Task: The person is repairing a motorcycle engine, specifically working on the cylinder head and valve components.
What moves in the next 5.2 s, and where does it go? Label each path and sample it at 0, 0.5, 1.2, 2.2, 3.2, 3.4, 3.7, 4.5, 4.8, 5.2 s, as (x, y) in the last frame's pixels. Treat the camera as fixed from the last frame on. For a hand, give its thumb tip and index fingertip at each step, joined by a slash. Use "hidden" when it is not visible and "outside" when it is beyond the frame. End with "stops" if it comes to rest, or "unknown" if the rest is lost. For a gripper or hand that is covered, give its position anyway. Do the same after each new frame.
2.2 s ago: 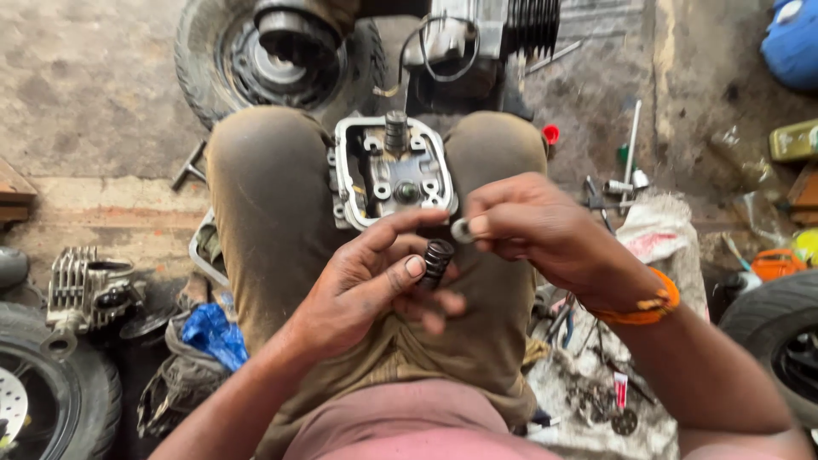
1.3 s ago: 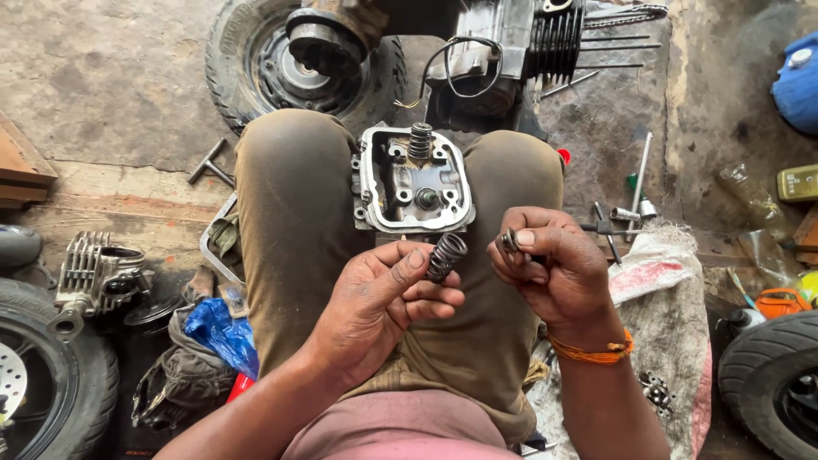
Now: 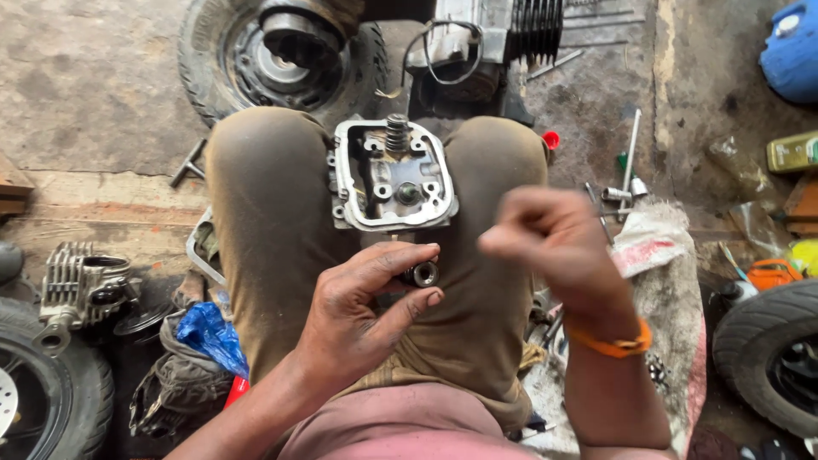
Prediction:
black coiled valve spring: (413, 273) hidden hidden (458, 245) (454, 238) (445, 235) (437, 235) (436, 260) (435, 258) (442, 258)
round metal spring retainer: (426, 273) hidden hidden (470, 246) (474, 240) (464, 237) (456, 238) (447, 258) (447, 253) (453, 252)
left hand: (435, 297)/(436, 246) (409, 354)/(425, 358) (398, 350)/(395, 382) (461, 263)/(470, 229) (464, 255)/(475, 217) (454, 254)/(461, 211) (444, 252)/(451, 212) (421, 241)/(448, 240) (417, 233)/(439, 240) (420, 241)/(442, 243)
right hand: (480, 252)/(510, 260) (530, 209)/(532, 203) (481, 227)/(486, 205) (579, 273)/(557, 240) (506, 263)/(507, 235) (487, 266)/(480, 227) (481, 268)/(478, 226) (485, 258)/(462, 226) (492, 256)/(466, 228) (614, 224)/(612, 200)

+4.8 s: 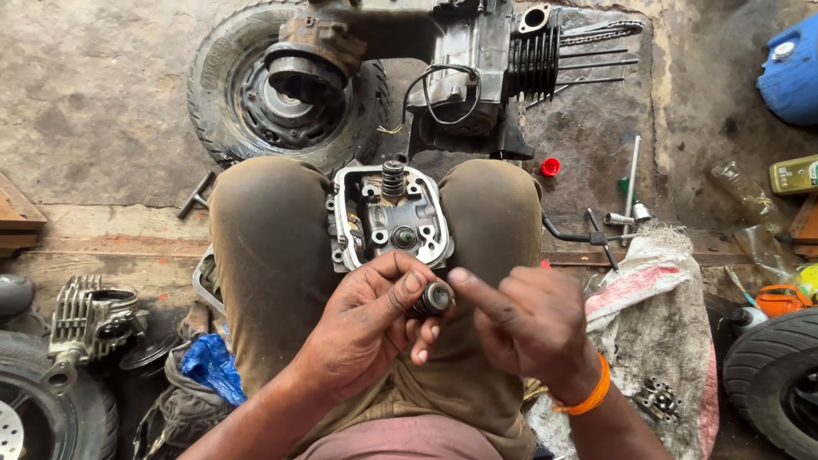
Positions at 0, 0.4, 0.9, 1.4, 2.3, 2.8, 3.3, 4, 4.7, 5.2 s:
black coiled valve spring: (427, 302) (434, 302) (427, 302) (413, 310) (403, 306) (343, 293) (354, 304) (415, 342) stops
round metal spring retainer: (438, 296) (444, 296) (449, 307) (436, 313) (424, 309) (362, 295) (375, 307) (437, 347) stops
left hand: (410, 277)/(431, 283) (412, 285)/(434, 286) (432, 311)/(439, 291) (414, 320)/(427, 294) (406, 319)/(412, 293) (336, 307)/(354, 279) (353, 317)/(365, 284) (422, 356)/(428, 327) (418, 351)/(435, 325) (420, 350)/(433, 321)
right hand: (483, 298)/(456, 275) (602, 259)/(600, 235) (550, 277)/(543, 255) (481, 293)/(462, 278) (460, 296)/(453, 288) (557, 251)/(552, 254) (614, 251)/(620, 226) (493, 341)/(480, 325) (492, 338)/(483, 319) (476, 344)/(475, 331)

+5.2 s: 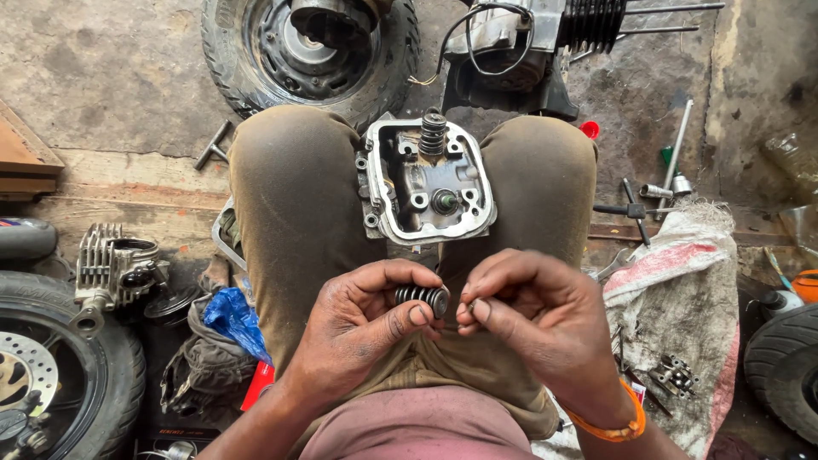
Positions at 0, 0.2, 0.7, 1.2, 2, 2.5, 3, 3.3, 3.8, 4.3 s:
black coiled valve spring: (417, 298) (415, 299) (414, 297) (419, 298) (418, 292) (411, 287) (407, 285) (411, 287) (398, 288) (368, 276)
round metal spring retainer: (441, 303) (438, 304) (437, 300) (442, 299) (440, 294) (432, 290) (430, 287) (430, 292) (415, 291) (376, 271)
left hand: (421, 311)/(435, 282) (421, 316)/(433, 284) (419, 314)/(431, 281) (431, 321)/(438, 285) (426, 316)/(430, 276) (414, 302)/(425, 268) (403, 292)/(426, 268) (404, 291)/(427, 270) (394, 288)/(415, 275) (385, 271)/(385, 251)
right hand: (481, 305)/(480, 292) (483, 307)/(495, 286) (475, 305)/(500, 268) (455, 308)/(494, 252) (455, 299)/(490, 259) (483, 292)/(492, 274) (470, 297)/(440, 286) (439, 303)/(451, 282) (415, 313)/(438, 272) (454, 260)/(457, 175)

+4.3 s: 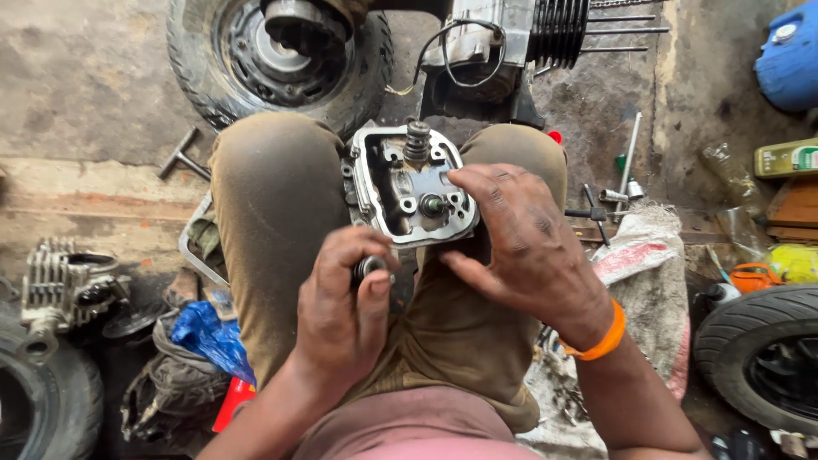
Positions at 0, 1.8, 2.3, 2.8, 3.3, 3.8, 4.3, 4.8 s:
black coiled valve spring: (366, 271) hidden hidden hidden hidden hidden hidden (472, 357)
round metal spring retainer: (374, 266) hidden hidden hidden hidden hidden hidden (484, 350)
aluminium cylinder head with valves: (412, 187) (444, 199) (446, 206) (448, 217) (451, 233) (465, 375) (533, 353) (556, 358)
left hand: (383, 266)/(383, 247) (405, 208)/(404, 203) unknown
right hand: (449, 256)/(455, 172) (452, 323)/(437, 325) (434, 337)/(431, 329) (435, 315)/(438, 318) (471, 268)/(464, 264) (571, 339)/(576, 326) (533, 323)/(529, 310) (545, 351)/(548, 335)

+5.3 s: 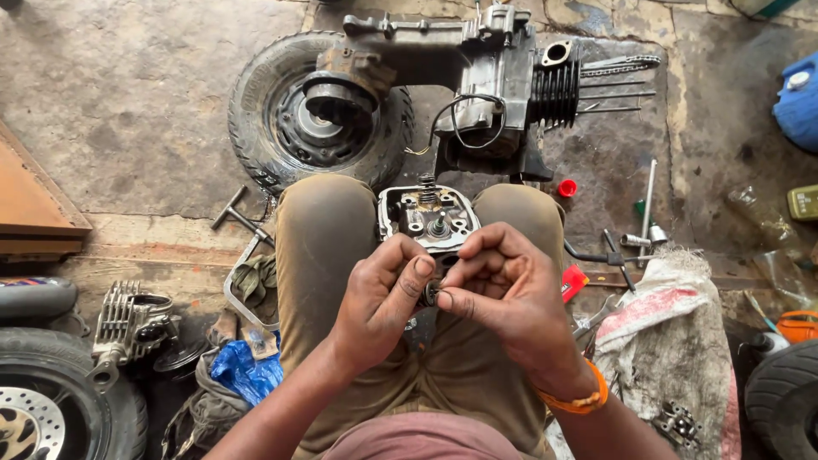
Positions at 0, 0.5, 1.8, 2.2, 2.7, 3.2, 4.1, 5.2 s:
black coiled valve spring: (426, 296) (431, 316) (417, 309) (420, 307) (416, 307) (408, 325) (393, 358) (387, 359)
round metal spring retainer: (432, 293) (440, 312) (425, 305) (427, 303) (423, 303) (427, 296) (440, 281) (429, 302)
left hand: (426, 262)/(426, 277) (435, 283)/(431, 293) (418, 269)/(421, 287) (411, 272)/(415, 283) (419, 274)/(420, 273) (428, 263)/(399, 286) (409, 292)/(415, 295) (418, 310)/(430, 300)
right hand: (447, 293)/(465, 254) (453, 313)/(459, 280) (423, 337)/(435, 307) (437, 330)/(448, 289) (430, 320)/(466, 293) (438, 300)/(419, 275) (451, 290)/(436, 263) (441, 311)/(458, 292)

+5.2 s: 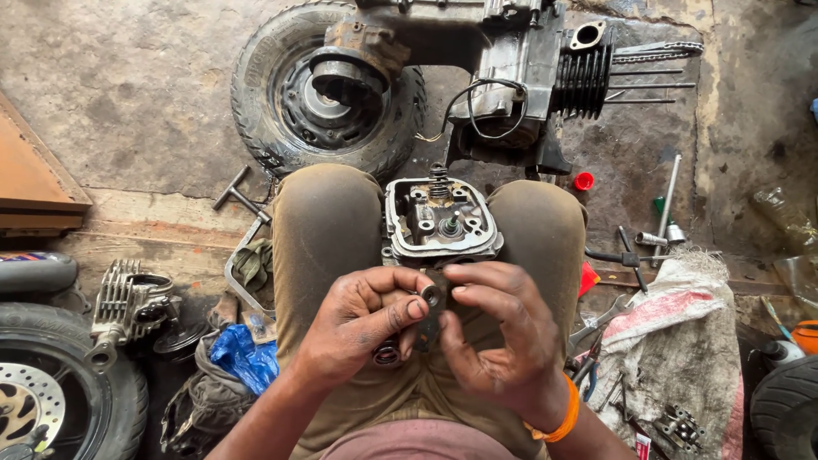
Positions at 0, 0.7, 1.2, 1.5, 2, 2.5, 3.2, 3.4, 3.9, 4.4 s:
black coiled valve spring: (386, 354) (391, 358) (392, 355) (395, 347) (400, 334) (404, 322) (395, 318) (409, 312) (454, 222) (455, 231)
round metal spring retainer: (432, 296) (439, 303) (441, 299) (449, 293) (446, 300) (427, 317) (403, 315) (415, 309) (456, 216) (457, 227)
aluminium cylinder head with valves: (442, 221) (442, 221) (442, 221) (442, 221) (442, 221) (442, 221) (442, 221) (442, 221) (430, 218) (424, 224)
left hand: (420, 305)/(433, 294) (426, 313)/(442, 295) (427, 312)/(427, 298) (429, 322)/(437, 287) (417, 330)/(397, 312) (390, 272)/(406, 283) (382, 275)/(404, 279) (390, 280)/(410, 267) (427, 278)/(429, 228) (426, 282)/(438, 248)
right hand: (445, 309)/(464, 292) (442, 318)/(481, 284) (443, 317)/(481, 278) (451, 308)/(499, 267) (446, 318)/(496, 279) (430, 337)/(470, 280) (396, 332)/(412, 316) (425, 324)/(435, 301) (456, 225)/(458, 191) (457, 242)/(456, 190)

